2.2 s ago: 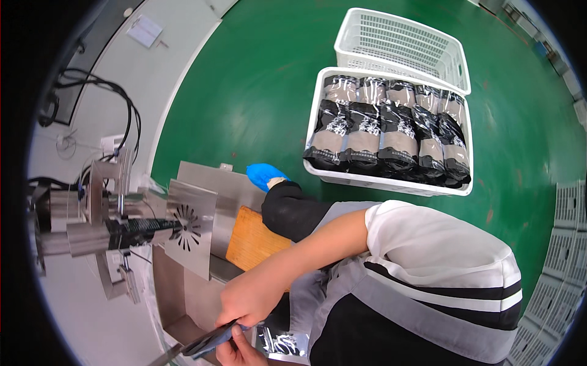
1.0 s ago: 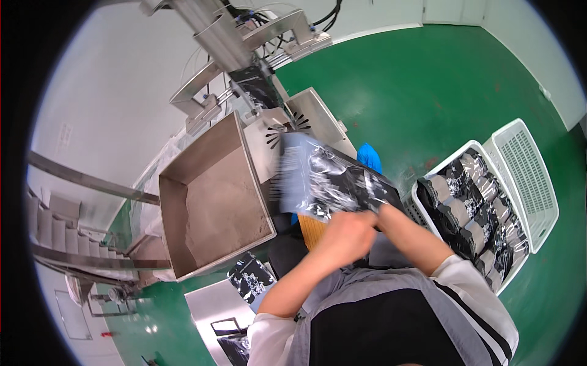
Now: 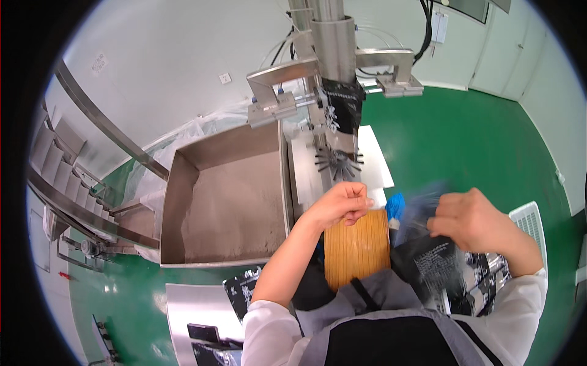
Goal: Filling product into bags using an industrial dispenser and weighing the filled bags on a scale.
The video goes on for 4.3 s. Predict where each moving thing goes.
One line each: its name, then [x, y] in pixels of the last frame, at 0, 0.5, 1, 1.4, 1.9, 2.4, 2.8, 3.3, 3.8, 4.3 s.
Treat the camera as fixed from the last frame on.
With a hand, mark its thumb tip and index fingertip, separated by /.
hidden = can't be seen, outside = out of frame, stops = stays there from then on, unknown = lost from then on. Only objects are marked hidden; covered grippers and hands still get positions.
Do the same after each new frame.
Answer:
black printed pouch with clear window: [342, 119] [342, 119] [341, 138] [360, 243] [370, 244] [370, 244] [370, 244] [370, 244] [366, 246] [353, 246]
black printed pouch with clear window: [436, 252] [422, 209] [401, 194] [435, 292] [399, 176] [352, 135] [341, 119] [340, 113] stops
left hand: [368, 201]/[358, 203] [293, 136]/[293, 138] [359, 174]/[333, 153] [375, 264]/[342, 246] [351, 174]/[361, 153] [327, 112]/[324, 115] [299, 140]/[294, 136] [317, 193]/[319, 196] [375, 283]/[364, 274] [337, 264]/[339, 259]
right hand: [443, 236]/[446, 231] [378, 166]/[386, 163] [349, 139]/[365, 147] [380, 272]/[392, 265] [362, 135]/[365, 143] [359, 132]/[365, 127] [353, 122]/[360, 128] [373, 157]/[372, 149] [358, 222]/[353, 222] [375, 243]/[373, 241]

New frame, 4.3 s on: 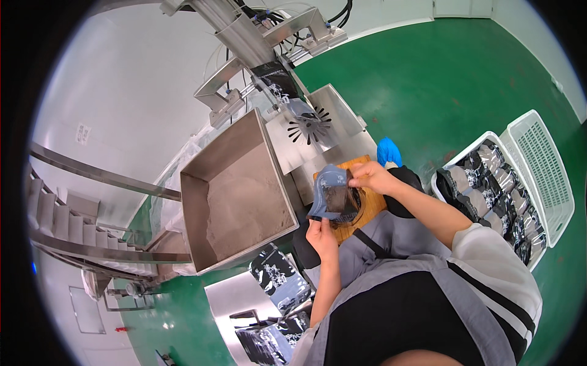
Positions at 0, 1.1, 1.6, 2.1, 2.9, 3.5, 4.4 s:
black printed pouch with clear window: [336, 195] [342, 213] [341, 211] [341, 215] [396, 215] [487, 158] [487, 158]
left hand: [326, 216]/[328, 211] [343, 178]/[344, 183] [350, 177]/[353, 180] [315, 229]/[317, 229] [405, 173]/[399, 181] [438, 158]/[434, 155] [312, 285]/[290, 289]
right hand: [352, 186]/[351, 185] [353, 172]/[361, 182] [347, 166]/[347, 176] [358, 176]/[358, 188] [464, 246]/[470, 245] [490, 203]/[491, 202] [425, 135]/[419, 129]

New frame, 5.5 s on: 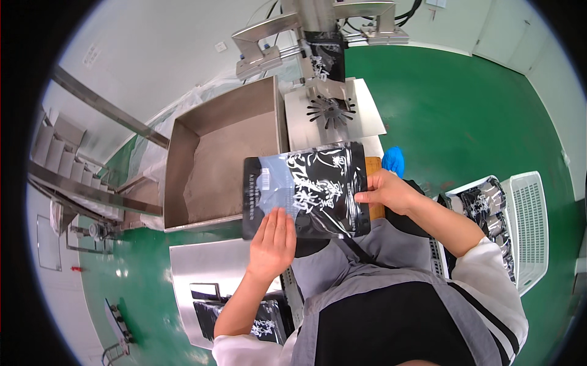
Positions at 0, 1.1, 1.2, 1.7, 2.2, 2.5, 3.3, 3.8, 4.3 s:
black printed pouch with clear window: [327, 64] [327, 64] [327, 64] [327, 64] [327, 64] [327, 64] [327, 64] [318, 79] [351, 183]
black printed pouch with clear window: [305, 192] [313, 191] [315, 200] [337, 193] [393, 192] [380, 172] [401, 111] [365, 124] [426, 245]
left hand: [288, 228]/[289, 214] [364, 200]/[358, 204] [367, 203]/[359, 208] [365, 206]/[358, 213] [412, 241]/[405, 240] [412, 229]/[405, 228] [285, 86]/[292, 89] [341, 110]/[313, 93] [362, 209]/[330, 189]
right hand: [356, 197]/[354, 196] [368, 206]/[368, 198] [369, 205]/[370, 200] [384, 181]/[386, 173] [357, 153]/[357, 142] [358, 167]/[361, 148] [396, 98]/[407, 99] [327, 79]/[339, 83] [367, 221]/[379, 214]

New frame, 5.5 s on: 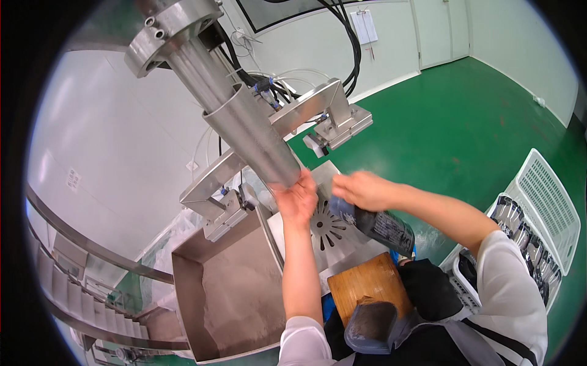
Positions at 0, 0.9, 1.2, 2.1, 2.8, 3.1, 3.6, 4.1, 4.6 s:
black printed pouch with clear window: [373, 327] [373, 327] [373, 327] [373, 327] [378, 338] [381, 333] [383, 327] [391, 321] [394, 321]
black printed pouch with clear window: [376, 224] [302, 189] [302, 197] [299, 190] stops
left hand: [276, 177]/[296, 163] [283, 214]/[279, 208] [252, 213]/[261, 208] [317, 257]/[312, 239] [403, 341]/[354, 335] [372, 337]/[359, 331] [359, 333]/[361, 327] [358, 336]/[357, 336] [379, 287]/[380, 285]
right hand: [338, 193]/[346, 192] [318, 190]/[327, 192] [310, 192]/[321, 197] [415, 278]/[415, 276] [348, 312]/[347, 305] [384, 288]/[366, 280] [382, 282]/[379, 286] [385, 272]/[386, 278] [382, 279]/[385, 282]

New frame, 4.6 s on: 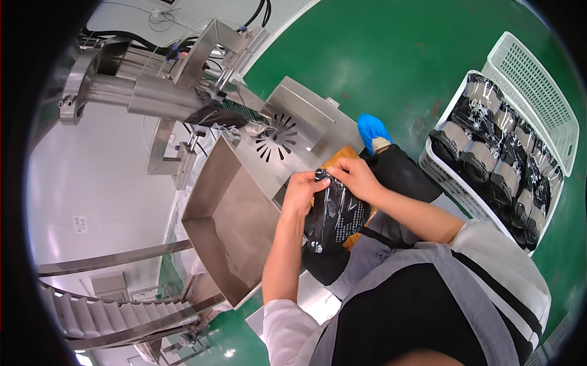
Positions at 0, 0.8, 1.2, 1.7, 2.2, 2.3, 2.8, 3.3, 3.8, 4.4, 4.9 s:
black printed pouch with clear window: [334, 212] [347, 227] [454, 251] [516, 112] hidden hidden hidden hidden [508, 124] stops
black printed pouch with clear window: [322, 360] [322, 360] [322, 360] [322, 360] [322, 360] [322, 360] [323, 357] [270, 308] [307, 259] [315, 240] [363, 193]
left hand: [331, 181]/[332, 179] [317, 248]/[318, 252] [415, 218]/[402, 222] [403, 182]/[396, 188] [322, 314]/[310, 323] [349, 318]/[330, 332] [347, 340]/[351, 345] [308, 280]/[307, 278] [329, 237]/[326, 234] [314, 224]/[312, 243] [409, 233]/[405, 236]
right hand: [330, 172]/[337, 175] [345, 186]/[355, 191] [441, 236]/[445, 217] [510, 143]/[510, 140] [476, 135]/[483, 141] [449, 127]/[458, 137] [364, 233]/[370, 230] [315, 281]/[291, 266] [350, 241]/[323, 230] [322, 197]/[321, 190] [342, 223]/[328, 213]

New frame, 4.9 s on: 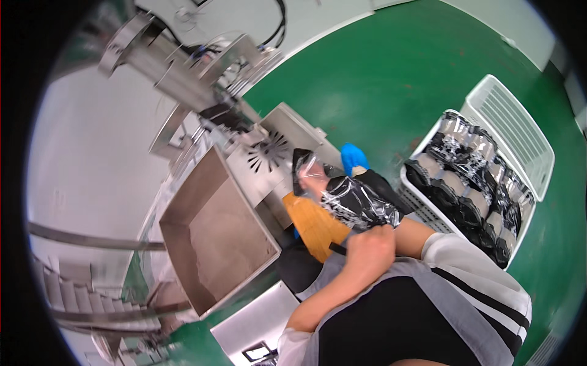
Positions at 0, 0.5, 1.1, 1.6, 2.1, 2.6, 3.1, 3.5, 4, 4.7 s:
black printed pouch with clear window: [229, 122] [229, 122] [229, 122] [229, 122] [238, 139] [280, 198] [303, 230] stops
black printed pouch with clear window: [344, 192] [347, 181] [296, 194] [313, 112] [289, 151] [373, 210] [323, 145] [280, 131] [244, 130] [233, 125]
left hand: [383, 234]/[378, 236] [304, 197]/[290, 198] [253, 185]/[259, 190] [213, 160]/[221, 157] [272, 151]/[245, 145] [327, 208]/[291, 201] [278, 222]/[274, 211] [253, 150]/[254, 142] [226, 129]/[222, 132] [228, 168]/[231, 167]
right hand: [321, 230]/[310, 221] [343, 225]/[332, 218] [362, 202]/[356, 197] [313, 87]/[315, 83] [244, 134]/[256, 125] [312, 215]/[324, 203] [303, 150]/[293, 147] [244, 107]/[238, 107] [248, 130]/[252, 117] [243, 116]/[252, 125]

